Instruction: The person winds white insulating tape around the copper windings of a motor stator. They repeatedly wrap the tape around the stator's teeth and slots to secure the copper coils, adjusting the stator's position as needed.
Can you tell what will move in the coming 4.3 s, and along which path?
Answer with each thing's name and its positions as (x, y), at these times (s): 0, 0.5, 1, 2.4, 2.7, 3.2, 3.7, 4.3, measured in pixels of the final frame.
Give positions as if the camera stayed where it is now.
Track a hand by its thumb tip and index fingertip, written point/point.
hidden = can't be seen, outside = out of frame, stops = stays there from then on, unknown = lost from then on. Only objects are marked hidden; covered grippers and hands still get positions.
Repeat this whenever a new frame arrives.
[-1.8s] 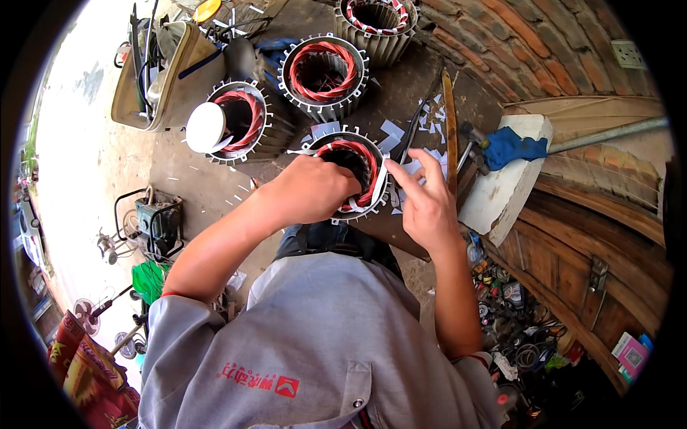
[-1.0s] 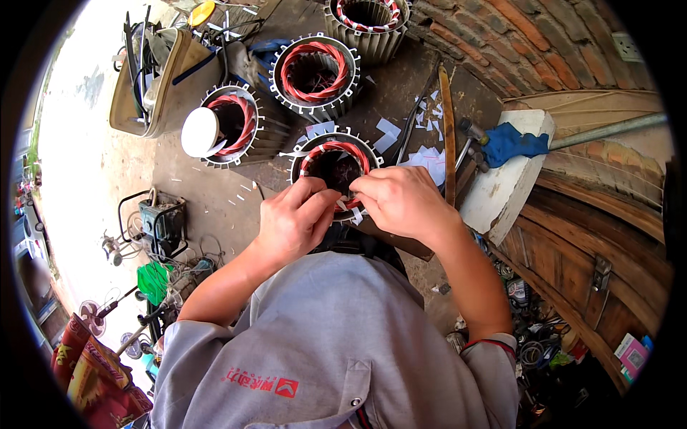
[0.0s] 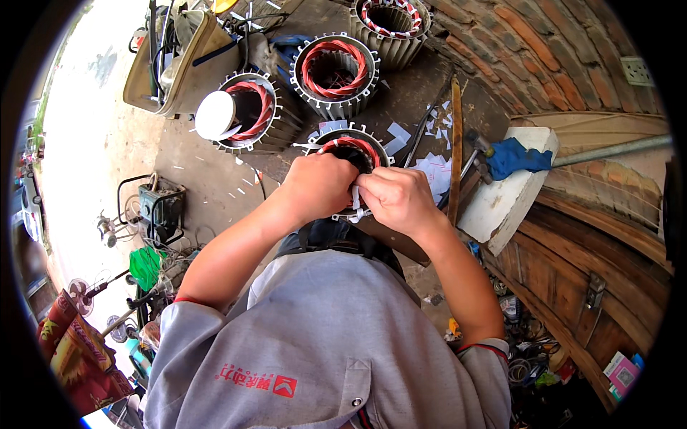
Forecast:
strip of white insulating tape: (356, 198) (358, 212) (355, 214) (408, 184) (396, 195) (393, 176) (378, 203) (376, 262)
left hand: (338, 190)/(338, 185) (344, 206)/(347, 201) (344, 207)/(349, 201) (346, 209)/(342, 204) (350, 210)/(346, 208) (353, 211)/(349, 203) (323, 179)/(308, 143) (321, 236)/(348, 245)
right hand: (365, 187)/(363, 182) (366, 208)/(368, 204) (371, 228)/(369, 222) (455, 170)/(458, 191) (424, 144)/(427, 170) (414, 128)/(409, 148) (401, 169)/(389, 151) (393, 306)/(403, 304)

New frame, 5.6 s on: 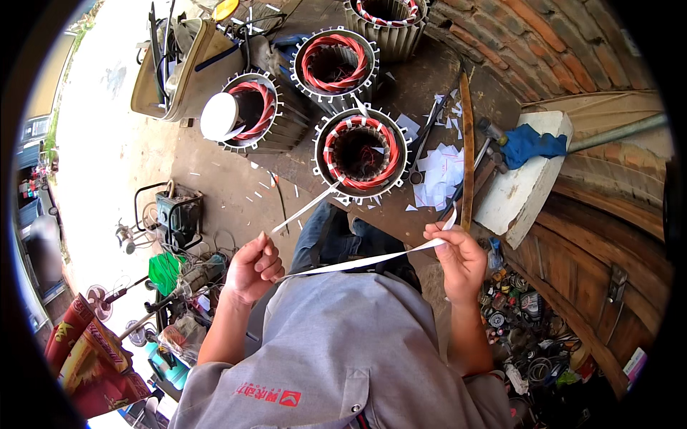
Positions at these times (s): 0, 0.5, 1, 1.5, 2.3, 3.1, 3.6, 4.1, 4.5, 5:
strip of white insulating tape: (360, 263) (363, 232) (368, 220) (390, 224) (368, 213) (346, 230) (378, 232) (420, 302) (430, 249) (386, 186)
thin copper threading wire: hidden (346, 225) (346, 234) (374, 213) hidden (338, 234) hidden hidden hidden hidden
left hand: (256, 234)/(267, 251) (332, 225)/(344, 231) (320, 206)/(331, 211) (307, 207)/(316, 218) (350, 160)/(354, 154) (319, 239)/(315, 237) (328, 238)/(328, 214) (347, 170)/(355, 168) (353, 179)/(354, 175) (338, 169)/(347, 164)
right hand: (440, 242)/(434, 233) (341, 278)/(367, 276) (361, 241)/(368, 237) (397, 210)/(398, 214) (355, 223)/(360, 197) (347, 256)/(365, 234) (383, 266)/(393, 259) outside (486, 331)/(476, 324) (431, 204)/(442, 201)

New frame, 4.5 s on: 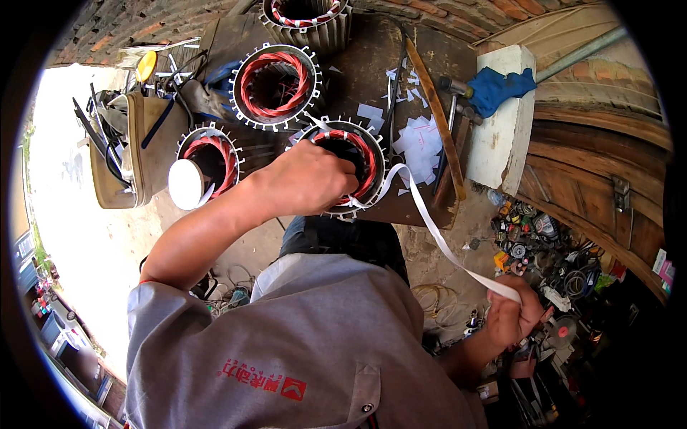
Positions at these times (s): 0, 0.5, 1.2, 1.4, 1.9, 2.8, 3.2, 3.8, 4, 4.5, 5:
strip of white insulating tape: (435, 234) (372, 190) (347, 189) (349, 195) (350, 198) (356, 205) (351, 209) (347, 205) (350, 202) (349, 205) (345, 194)
left hand: (337, 192)/(336, 187) (319, 191)/(326, 183) (329, 185)/(335, 171) (337, 191)/(344, 179) (337, 199)/(343, 188) (346, 210)/(351, 187) (340, 206)/(346, 196) (337, 203)/(341, 194) (339, 217)/(344, 209) (340, 206)/(343, 193) (328, 191)/(326, 186)
right hand: (510, 294)/(500, 289) (420, 184)/(430, 177) (358, 174)/(358, 175) (364, 187)/(353, 179) (369, 196)/(360, 186) (361, 205)/(358, 212) (354, 217)/(360, 215) (350, 220)/(367, 224) (360, 200)/(354, 216) (356, 197)/(347, 209) (344, 201)/(343, 212)

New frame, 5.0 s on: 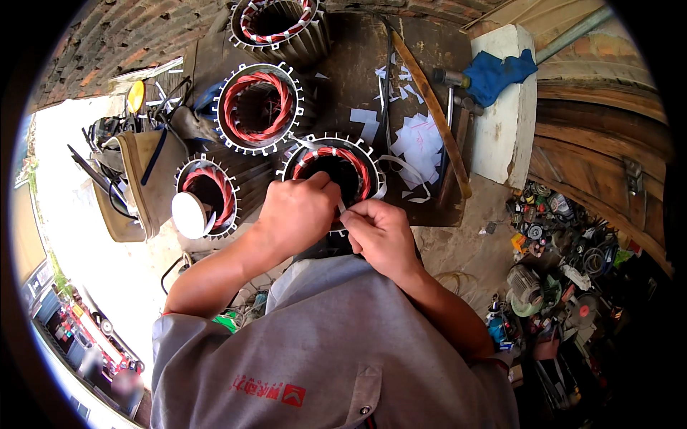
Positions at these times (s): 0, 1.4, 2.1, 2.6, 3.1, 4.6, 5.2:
strip of white insulating tape: (343, 208) (346, 223) (369, 196) (373, 204) (420, 186) (374, 209) (378, 215)
left hand: (327, 206)/(324, 202) (338, 217)/(335, 212) (335, 219)/(330, 215) (334, 219)/(331, 214) (335, 221)/(332, 216) (349, 225)/(339, 220) (324, 219)/(292, 187)
right hand: (343, 217)/(343, 227) (349, 236)/(353, 243) (399, 198)/(387, 182) (393, 197)/(394, 193) (474, 149)/(486, 177) (387, 203)/(404, 195) (373, 162)/(373, 138)

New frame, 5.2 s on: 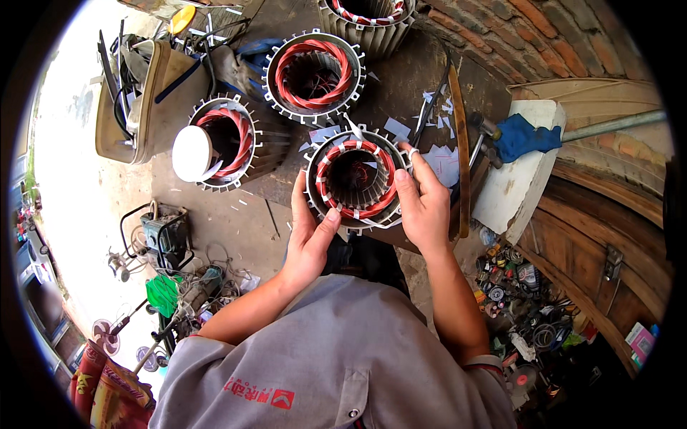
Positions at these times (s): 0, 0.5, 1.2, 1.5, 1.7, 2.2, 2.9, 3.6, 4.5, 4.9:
strip of white insulating tape: (384, 224) (409, 261) (312, 271) (299, 284) (316, 271) (308, 261) (284, 265) (377, 276) (372, 244) (337, 225)
thin copper threading wire: hidden hidden hidden hidden hidden hidden (318, 298) hidden (357, 258) (370, 226)
left hand: (333, 209)/(308, 167) (284, 213)/(299, 212) (288, 310)/(299, 326) (270, 314)/(273, 333) (273, 291)/(273, 283) (288, 295)/(297, 299) (244, 287)/(256, 295) (315, 285)/(319, 264) (314, 236)/(331, 246) (300, 234)/(310, 244)
right hand: (399, 172)/(404, 150) (450, 277)/(444, 259) (368, 261)/(355, 255) (332, 227)/(314, 221) (327, 253)/(314, 249) (292, 313)/(295, 309) (365, 284)/(368, 282) (377, 313)/(381, 305) (387, 259)/(386, 260) (389, 232)/(393, 235)

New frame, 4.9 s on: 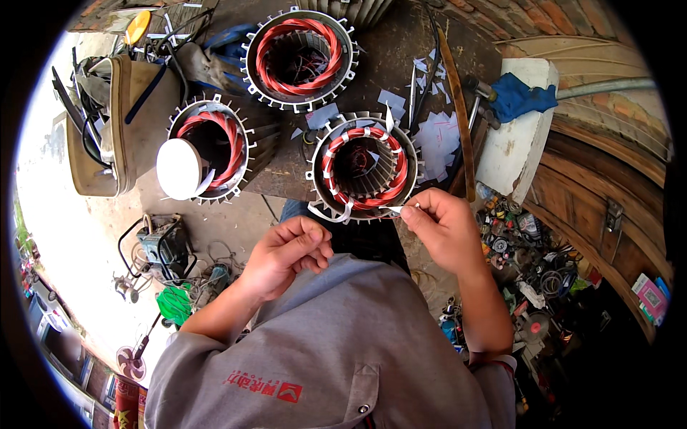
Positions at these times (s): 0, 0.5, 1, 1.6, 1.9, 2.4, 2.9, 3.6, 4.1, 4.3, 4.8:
motor stator with red copper windings: (364, 167) (368, 160) (359, 162) (359, 162) (359, 162) (361, 163) (360, 161) (358, 162) (349, 159) stops
strip of white insulating tape: (349, 212) (362, 215) (380, 259) (362, 229) (379, 222) (421, 297) (439, 298) (425, 263) (426, 266) (420, 258) (396, 256)
thin copper threading wire: (382, 208) hidden hidden (351, 237) (365, 243) hidden hidden hidden hidden hidden hidden
left hand: (313, 229)/(324, 236) (342, 186)/(349, 179) (239, 193)/(237, 200) (343, 245)/(340, 248) (363, 253)/(355, 243) (346, 190)/(356, 180) (350, 190)/(352, 187) (335, 186)/(356, 166) (344, 175)/(341, 170) (340, 173)/(338, 168) (346, 173)/(349, 167)
right hand: (403, 212)/(407, 214) (372, 220)/(377, 222) (456, 264)/(445, 273) (390, 238)/(374, 231) (390, 245)/(392, 239) (447, 371)/(453, 366) (469, 356)/(472, 350) (460, 309)/(465, 304) (460, 307)/(464, 303) (466, 307)/(465, 302) (449, 297)/(449, 292)

